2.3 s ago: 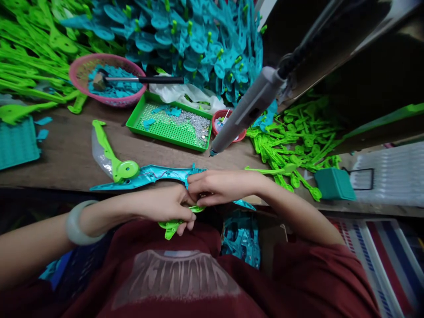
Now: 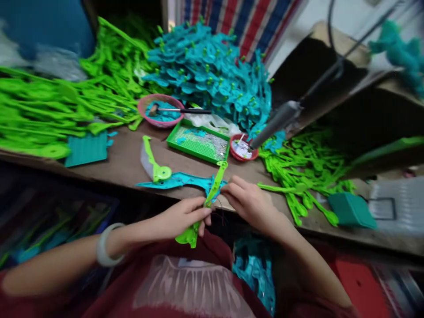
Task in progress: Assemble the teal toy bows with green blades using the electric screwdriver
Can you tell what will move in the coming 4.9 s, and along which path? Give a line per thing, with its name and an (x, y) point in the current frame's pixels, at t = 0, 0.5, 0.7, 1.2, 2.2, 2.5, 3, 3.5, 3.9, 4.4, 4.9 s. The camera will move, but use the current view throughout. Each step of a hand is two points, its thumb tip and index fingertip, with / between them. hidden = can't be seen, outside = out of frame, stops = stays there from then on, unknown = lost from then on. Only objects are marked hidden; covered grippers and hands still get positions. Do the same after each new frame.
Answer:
green blade half with round hub: (209, 201) (211, 197) (213, 189) (222, 184) (225, 188) stops
left hand: (216, 209)/(211, 220) (216, 202)/(211, 217) (217, 190)/(213, 205) (218, 189)/(210, 195) (215, 198)/(210, 201) (215, 200)/(211, 203) (211, 200)/(211, 203) (215, 200)/(210, 204) (206, 202)/(210, 205) (208, 200)/(208, 204) (216, 200)/(211, 206)
right hand: (226, 194)/(224, 197) (224, 188)/(221, 191) (224, 185)/(220, 189) (227, 187)/(225, 184) (230, 196)/(227, 183) (232, 196)/(225, 185) (229, 193)/(224, 186) (229, 192)/(226, 191) (226, 192)/(222, 192) stops

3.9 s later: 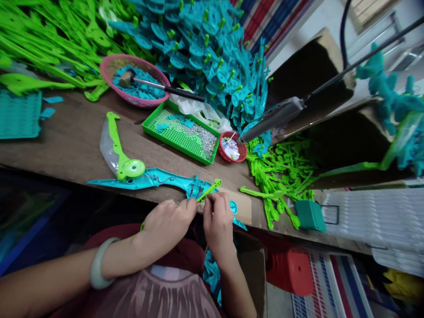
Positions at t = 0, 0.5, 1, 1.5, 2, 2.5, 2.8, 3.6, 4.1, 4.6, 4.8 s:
green blade half with round hub: (203, 195) (204, 194) (205, 195) (210, 198) (217, 196) (228, 194) (251, 197) (291, 208) (252, 201) (247, 201) (245, 204)
left hand: (183, 208)/(188, 211) (186, 206)/(186, 209) (196, 207)/(189, 212) (201, 207)/(195, 213) (197, 206)/(194, 212) (208, 203)/(201, 207) (223, 195)/(214, 198) (243, 206)/(238, 207) (217, 206)/(213, 208) (230, 222)/(227, 224) (227, 218)/(226, 221)
right hand: (209, 200)/(204, 200) (209, 202)/(201, 202) (208, 201)/(205, 201) (210, 200)/(213, 193) (214, 198)/(209, 195) (226, 196)/(219, 194) (241, 190)/(231, 189) (293, 194)/(292, 203) (255, 192)/(254, 196) (255, 193)/(254, 198) (253, 195)/(252, 199)

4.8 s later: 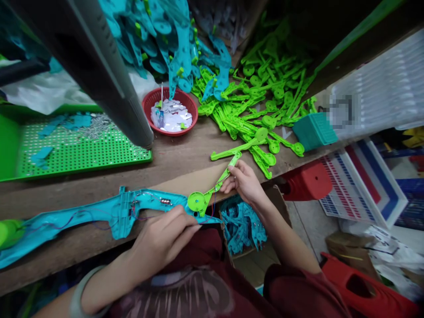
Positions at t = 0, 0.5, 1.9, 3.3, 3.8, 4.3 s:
green blade half with round hub: (214, 189) (212, 189) (212, 181) (203, 175) stops
teal toy bow body: (109, 209) (108, 210) (102, 211) hidden hidden (98, 198)
left hand: (195, 226)/(196, 228) (180, 209)/(177, 211) (177, 197)/(174, 204) unknown
right hand: (226, 165)/(231, 166) (217, 190)/(213, 187) (201, 200)/(198, 202) (198, 26)/(202, 16) (193, 11)/outside (256, 67)/(249, 74)

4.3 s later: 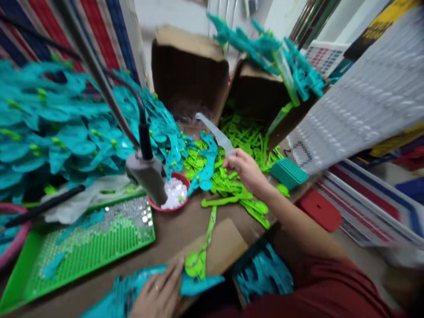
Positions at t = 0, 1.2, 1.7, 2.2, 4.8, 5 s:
clear plastic blade insert: (216, 134) (212, 240) (207, 244) stops
green blade cover with round hub: hidden hidden hidden (259, 204) (219, 203) (218, 202)
right hand: (224, 156)/(221, 158) (207, 253)/(211, 229) (239, 147)/(235, 145) (254, 161)/(258, 170) (222, 235)/(214, 221) (223, 237)/(213, 224)

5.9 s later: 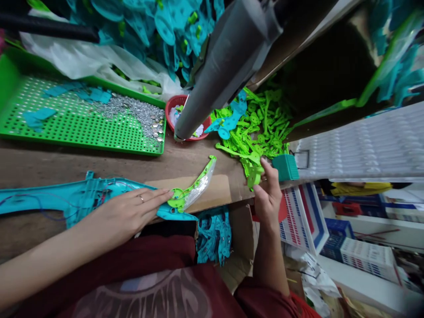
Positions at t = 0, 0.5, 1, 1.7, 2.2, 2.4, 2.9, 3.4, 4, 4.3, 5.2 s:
green blade half with round hub: (191, 187) (191, 187) (191, 187) (191, 187) (191, 187) (191, 187) (191, 187) (191, 187) (191, 187) (191, 187) (200, 176)
clear plastic blade insert: (199, 187) (199, 187) (201, 186) (204, 179) (205, 178) (199, 188) (199, 188) (199, 188) (199, 188) (199, 188) (209, 174)
green blade cover with round hub: (257, 171) (225, 183) (221, 174) (221, 174) (221, 174) (221, 174) (229, 178) (230, 176) (225, 193) (201, 183) (196, 185)
left hand: (156, 212)/(175, 202) (157, 215)/(178, 201) (151, 211)/(174, 205) (151, 212)/(173, 203) (153, 211)/(169, 206) (154, 209)/(165, 210) (149, 211)/(168, 209) (156, 217)/(169, 208) (155, 209)/(162, 210) (155, 210)/(159, 209) (152, 212)/(170, 212)
right hand: (253, 185)/(258, 163) (215, 205)/(218, 189) (190, 212)/(192, 197) (178, 209)/(177, 200) (178, 212)/(177, 202) (207, 197)/(202, 187) (221, 199)/(223, 185) (229, 198)/(238, 184) (218, 216)/(217, 197) (189, 214)/(194, 196) (183, 214)/(184, 197)

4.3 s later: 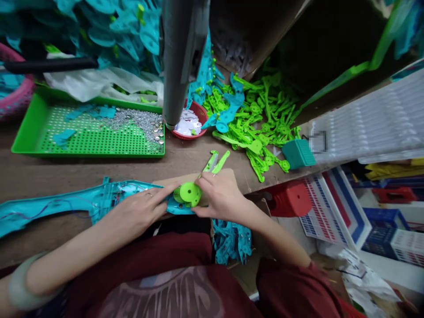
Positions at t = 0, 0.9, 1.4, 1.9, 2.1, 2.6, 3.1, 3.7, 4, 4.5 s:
green blade half with round hub: (206, 169) (203, 172) (202, 174) (200, 182) (200, 183) (201, 183) (207, 179) (198, 188) stops
clear plastic blade insert: (212, 166) (211, 169) (210, 170) (207, 178) (206, 180) (207, 184) (212, 180) (204, 188) stops
green blade cover with round hub: (204, 178) (199, 181) (202, 176) (200, 181) (200, 181) (201, 182) (206, 177) (197, 187) stops
grey electric screwdriver: (182, 53) (182, 53) (182, 53) (182, 53) (182, 53) (182, 53) (182, 53) (182, 53) (183, 55) (186, 63)
left hand: (163, 207)/(168, 206) (161, 208)/(178, 208) (161, 207)/(185, 201) (170, 206)/(187, 194) (172, 205)/(186, 196) (165, 213)/(183, 201) (206, 184)/(204, 183) (147, 153)/(146, 158) (149, 148)/(145, 139) (160, 142)/(159, 123)
right hand: (195, 209)/(199, 191) (190, 209)/(189, 193) (195, 206)/(187, 193) (194, 206)/(188, 200) (195, 205)/(187, 204) (215, 151)/(218, 156) (219, 151)/(220, 154) (225, 143)/(226, 140) (159, 102)/(158, 102) (140, 103)/(148, 91)

